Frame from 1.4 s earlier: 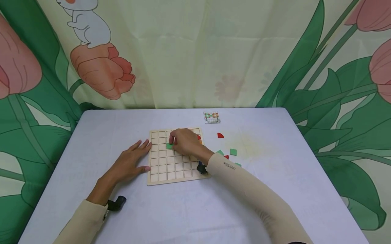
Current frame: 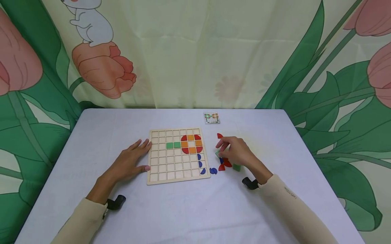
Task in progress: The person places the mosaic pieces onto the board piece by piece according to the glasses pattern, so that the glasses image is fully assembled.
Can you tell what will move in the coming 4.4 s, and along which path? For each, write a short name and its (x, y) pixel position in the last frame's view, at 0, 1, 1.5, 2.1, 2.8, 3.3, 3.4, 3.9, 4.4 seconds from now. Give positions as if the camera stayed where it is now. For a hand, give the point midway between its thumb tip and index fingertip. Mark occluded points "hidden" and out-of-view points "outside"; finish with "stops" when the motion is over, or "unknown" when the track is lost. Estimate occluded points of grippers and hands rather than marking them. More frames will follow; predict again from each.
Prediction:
red quarter-circle tile: (225, 159) (224, 157) (218, 153) (186, 144) (171, 139) stops
right hand: (219, 152) (224, 158) (217, 154) (186, 144) (172, 139) (169, 139) (169, 139) (176, 141) (198, 142)

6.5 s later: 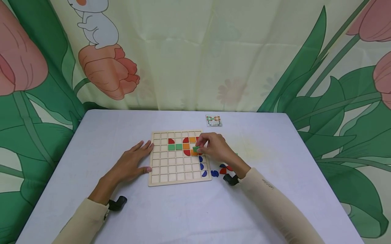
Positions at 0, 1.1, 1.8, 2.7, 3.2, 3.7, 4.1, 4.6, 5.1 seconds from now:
green square tile: (196, 149) (189, 154) (183, 153) (171, 148) (167, 145) (163, 142) stops
right hand: (198, 149) (191, 154) (185, 152) (173, 147) (169, 144) (167, 140) (166, 140) (168, 142) (175, 143)

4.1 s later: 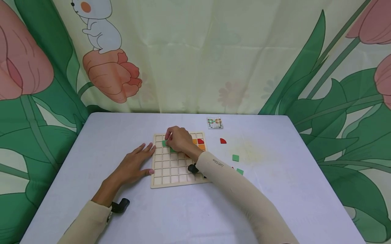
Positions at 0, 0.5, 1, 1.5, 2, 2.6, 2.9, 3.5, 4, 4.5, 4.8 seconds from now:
red quarter-circle tile: hidden hidden hidden hidden (231, 170) (231, 170) (231, 170) (231, 170) (231, 168) (227, 161) (212, 154)
right hand: (168, 142) (169, 144) (176, 146) (191, 147) (207, 148) (223, 149) (230, 152) (233, 157) (231, 170) (225, 164) (210, 156)

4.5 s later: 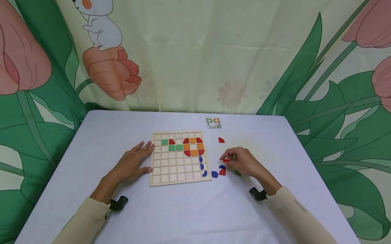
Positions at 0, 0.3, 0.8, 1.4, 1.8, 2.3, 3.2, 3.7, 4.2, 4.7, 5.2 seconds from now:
red quarter-circle tile: (226, 161) (211, 153) (183, 142) (164, 143) (159, 141) stops
right hand: (224, 163) (209, 155) (183, 145) (166, 141) (160, 140) (160, 142) (175, 142) (201, 146) (223, 151) (236, 156) (233, 158)

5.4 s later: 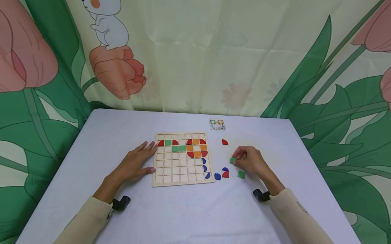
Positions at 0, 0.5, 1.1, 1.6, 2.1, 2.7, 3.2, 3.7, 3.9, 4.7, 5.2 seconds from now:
green square tile: (233, 161) (215, 157) (188, 156) (172, 152) (164, 150) (161, 149) stops
right hand: (235, 160) (219, 156) (191, 157) (174, 152) (166, 149) (164, 148) (163, 148) (169, 148) (176, 148) (220, 139) (224, 142)

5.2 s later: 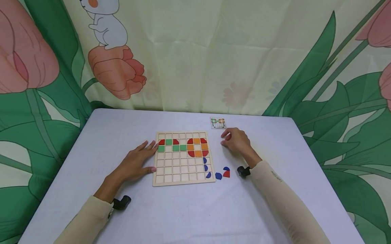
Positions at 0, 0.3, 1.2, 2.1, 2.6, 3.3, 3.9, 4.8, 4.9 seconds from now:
red quarter-circle tile: hidden (225, 141) (204, 145) (183, 155) (168, 158) (163, 153) stops
right hand: (224, 140) (226, 144) (206, 147) (184, 159) (170, 160) (165, 156) (164, 154) (174, 155) (178, 155)

